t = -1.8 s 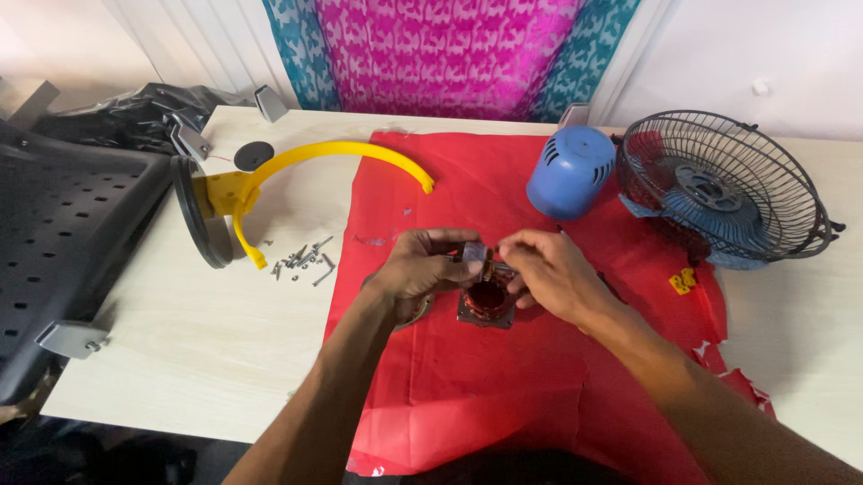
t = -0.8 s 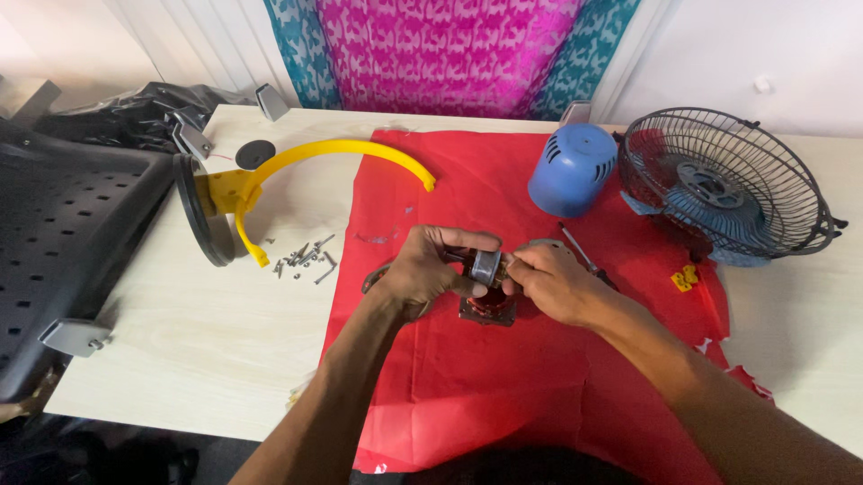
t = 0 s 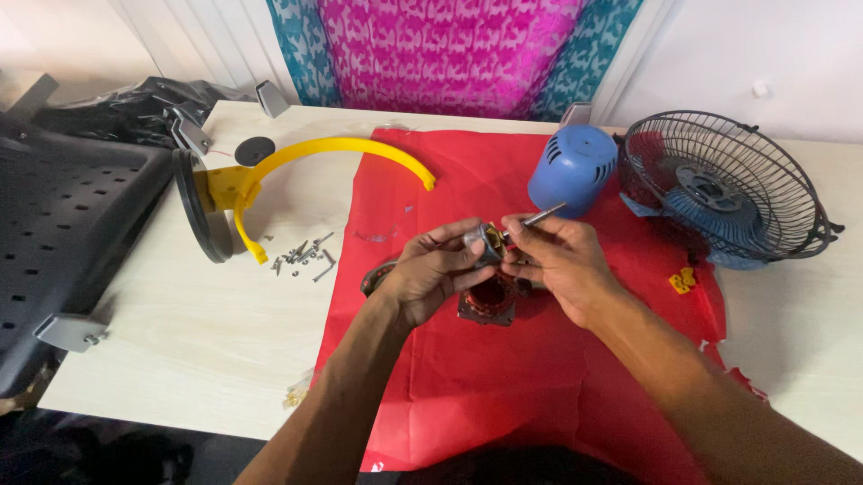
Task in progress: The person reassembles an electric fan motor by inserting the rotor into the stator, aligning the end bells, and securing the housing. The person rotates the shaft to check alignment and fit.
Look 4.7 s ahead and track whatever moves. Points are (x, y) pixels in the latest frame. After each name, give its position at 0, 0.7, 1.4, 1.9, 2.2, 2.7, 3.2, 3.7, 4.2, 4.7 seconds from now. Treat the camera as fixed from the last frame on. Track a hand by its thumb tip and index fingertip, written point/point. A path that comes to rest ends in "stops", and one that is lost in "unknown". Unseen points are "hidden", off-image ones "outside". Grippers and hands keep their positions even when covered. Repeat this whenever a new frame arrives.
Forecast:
metal rotor with shaft: (487, 244) (489, 284) (487, 290) (506, 285) (515, 275) (516, 267) (517, 258) (515, 258) (512, 257) hidden
square stator with copper windings: (487, 298) (487, 298) (481, 302) (496, 297) (498, 280) (499, 271) (510, 257) (502, 258) (499, 256) (494, 264)
left hand: (478, 245)/(483, 222) (444, 277)/(449, 267) (464, 295)/(467, 307) (473, 291)/(474, 295) (465, 278)/(468, 268) (484, 279)/(481, 251) (479, 272)/(485, 237) (478, 261)/(476, 248) (470, 257)/(474, 253) (465, 261)/(468, 260)
right hand: (515, 226)/(504, 226) (491, 272)/(492, 273) (489, 293)/(486, 283) (513, 283)/(509, 281) (533, 263)/(518, 263) (527, 260)/(515, 257) (527, 254)/(514, 253) (525, 257)/(515, 252) (529, 254)/(518, 249) (535, 238)/(508, 246)

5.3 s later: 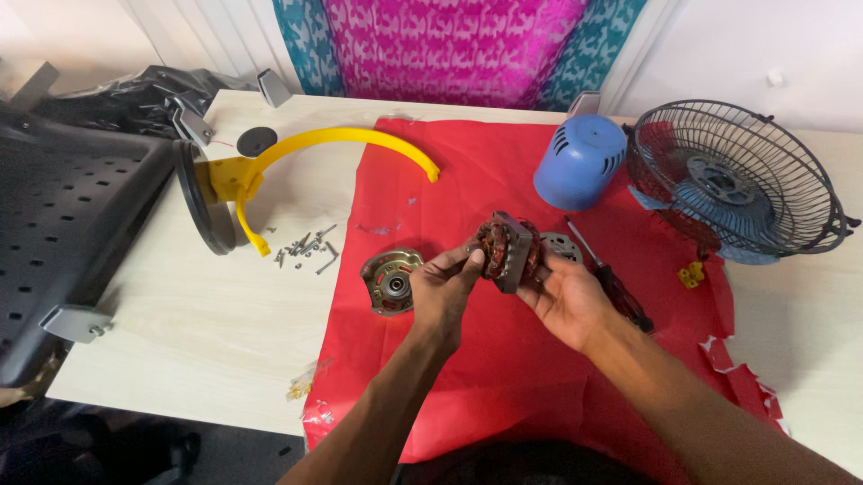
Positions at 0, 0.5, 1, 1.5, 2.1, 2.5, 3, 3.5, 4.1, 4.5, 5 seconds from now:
metal rotor with shaft: hidden hidden hidden hidden hidden hidden (512, 259) (502, 253) (501, 257) (520, 247) (538, 232)
square stator with copper windings: (508, 252) (495, 250) (498, 249) (496, 250) (494, 252) (494, 252) (495, 263) (513, 253) (512, 257) (517, 248) (521, 242)
brass-coloured rear end bell: (394, 282) (394, 282) (394, 282) (394, 282) (394, 282) (394, 282) (394, 282) (400, 282) (427, 268) (464, 261) (483, 243)
left hand: (478, 255)/(479, 244) (468, 252)/(471, 247) (470, 250)/(472, 246) (455, 243)/(464, 251) (448, 244)/(462, 257) (457, 245)/(463, 251) (462, 259)/(466, 261) (380, 260)/(353, 250) (407, 265)/(411, 271) (464, 287)/(458, 257) (498, 283)/(492, 242)
right hand: (546, 249)/(521, 243) (542, 237)/(523, 239) (542, 235)/(522, 242) (546, 235)/(521, 241) (539, 234)/(519, 242) (540, 228)/(522, 240) (501, 244)/(496, 246) (533, 232)/(514, 229) (530, 237)/(515, 232) (525, 230)/(514, 226) (514, 226)/(542, 214)

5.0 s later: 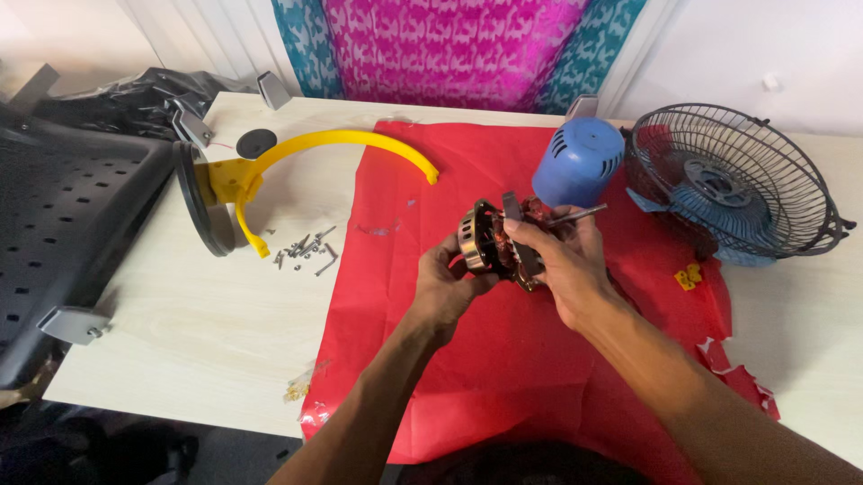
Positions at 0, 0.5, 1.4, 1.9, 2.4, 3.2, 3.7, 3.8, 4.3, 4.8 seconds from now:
metal rotor with shaft: (537, 229) (542, 226) (493, 246) (495, 243) (497, 248) (503, 250) (504, 250) (504, 251) (501, 245) (501, 243)
square stator with copper windings: (519, 240) (524, 235) (485, 250) (488, 247) (490, 252) (497, 253) (498, 253) (498, 254) (497, 247) (496, 246)
brass-coloured rear end bell: (481, 240) (498, 232) (457, 258) (460, 258) hidden hidden hidden hidden hidden hidden
left hand: (496, 280)/(490, 240) (500, 273)/(497, 217) (436, 232)/(478, 229) (440, 225)/(476, 230) (444, 225)/(479, 232) (452, 221)/(486, 236) (451, 225)/(487, 235) (451, 227)/(487, 236) (446, 225)/(484, 228) (445, 222)/(482, 225)
right hand: (513, 223)/(540, 212) (516, 223)/(547, 212) (487, 286)/(495, 242) (496, 282)/(501, 236) (499, 286)/(511, 233) (508, 296)/(499, 247) (507, 296)/(498, 247) (509, 297)/(498, 246) (506, 287)/(499, 239) (503, 288)/(495, 234)

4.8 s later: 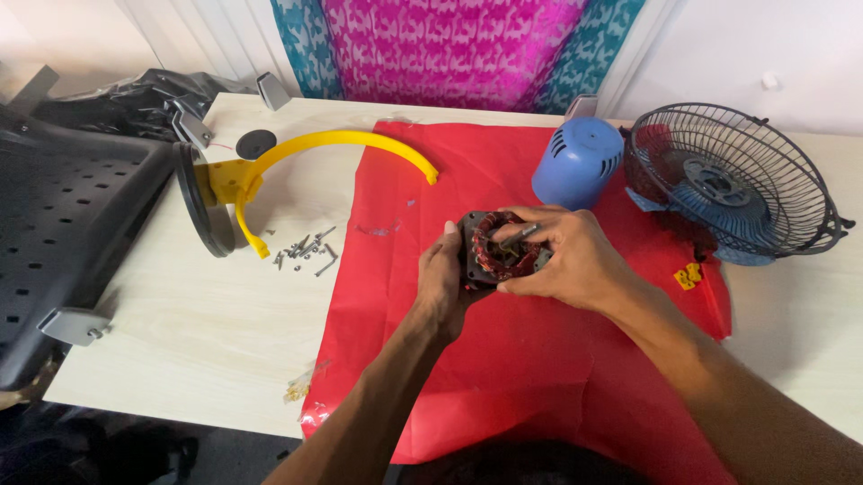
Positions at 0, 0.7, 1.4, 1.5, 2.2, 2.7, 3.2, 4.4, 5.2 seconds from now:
metal rotor with shaft: (504, 245) (502, 245) (471, 244) (470, 247) (477, 272) (476, 274) (490, 266) stops
square stator with copper windings: (499, 248) (493, 246) (470, 245) (471, 248) (477, 272) (475, 275) stops
grey perforated front end bell: (543, 257) (543, 257) (543, 257) (543, 257) (543, 257) (543, 257) (530, 259) (538, 260) (508, 248)
left hand: (448, 224)/(485, 227) (449, 219)/(485, 223) (432, 226)/(475, 219) (430, 229)/(474, 225) (447, 266)/(467, 256) (452, 269)/(463, 263) (455, 274)/(443, 257) (479, 292)/(447, 239) (479, 300)/(470, 247)
right hand: (506, 290)/(498, 236) (508, 289)/(494, 235) (506, 244)/(516, 202) (504, 248)/(492, 233) (504, 271)/(490, 263) (497, 273)/(485, 269) (516, 266)/(515, 239) (541, 290)/(541, 228) (515, 287)/(489, 215)

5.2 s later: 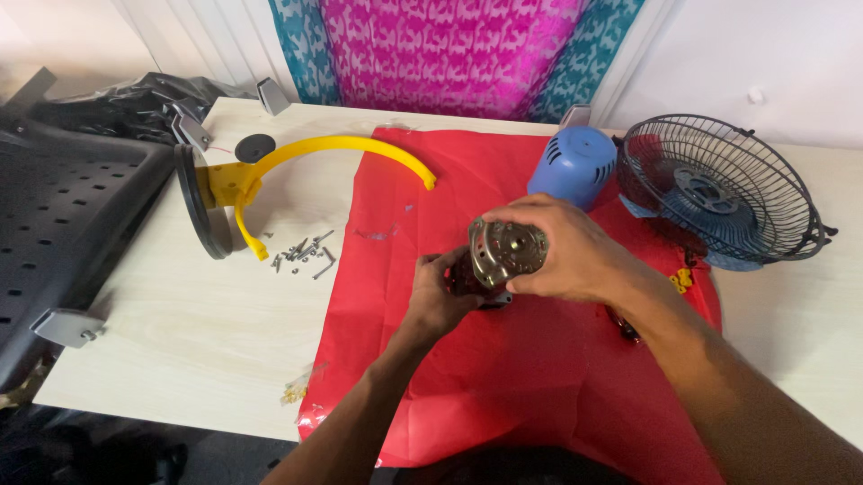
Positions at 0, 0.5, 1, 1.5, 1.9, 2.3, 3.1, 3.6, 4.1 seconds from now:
grey perforated front end bell: (508, 251) (505, 250) (497, 258) (489, 267) (488, 268) (488, 269) (485, 262) (482, 266) (478, 270)
left hand: (477, 303)/(468, 251) (483, 298)/(464, 249) (490, 302)/(467, 251) (463, 284)/(470, 249) (456, 273)/(455, 246) (453, 273)/(451, 250) (450, 259)/(462, 264) (447, 264)/(455, 265) (444, 267)/(455, 265)
right hand: (514, 290)/(488, 219) (507, 287)/(496, 213) (502, 295)/(490, 222) (491, 306)/(481, 231) (493, 309)/(484, 233) (509, 261)/(517, 232) (526, 260)/(512, 266) (520, 278)/(507, 269) (512, 277)/(502, 271)

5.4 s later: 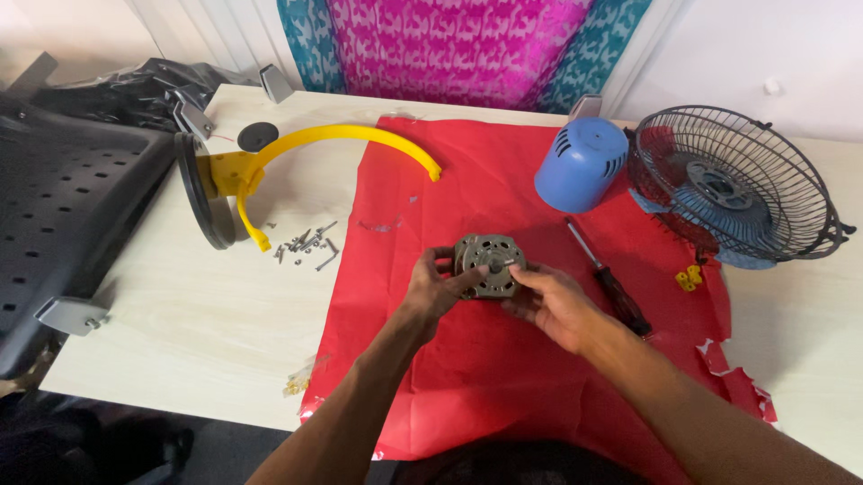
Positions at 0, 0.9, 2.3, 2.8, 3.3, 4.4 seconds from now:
metal rotor with shaft: (498, 265) (556, 214) (491, 226) (483, 228) (459, 226) (498, 264)
square stator with copper windings: (479, 278) (499, 225) (492, 270) (491, 268) (475, 260) (516, 227)
brass-coloured rear end bell: hidden (481, 222) (492, 285) (495, 286) (484, 277) (525, 212)
grey perforated front end bell: (491, 264) (529, 218) (492, 246) (486, 246) (468, 241) (503, 250)
left hand: (483, 269)/(456, 252) (507, 236)/(480, 202) (474, 218)/(500, 231) (471, 223)/(510, 232) (445, 229)/(489, 246) (479, 238)/(472, 232)
right hand: (517, 269)/(508, 266) (557, 216)/(515, 229) (511, 210)/(495, 243) (516, 210)/(493, 263) (524, 211)/(504, 259) (514, 265)/(522, 209)

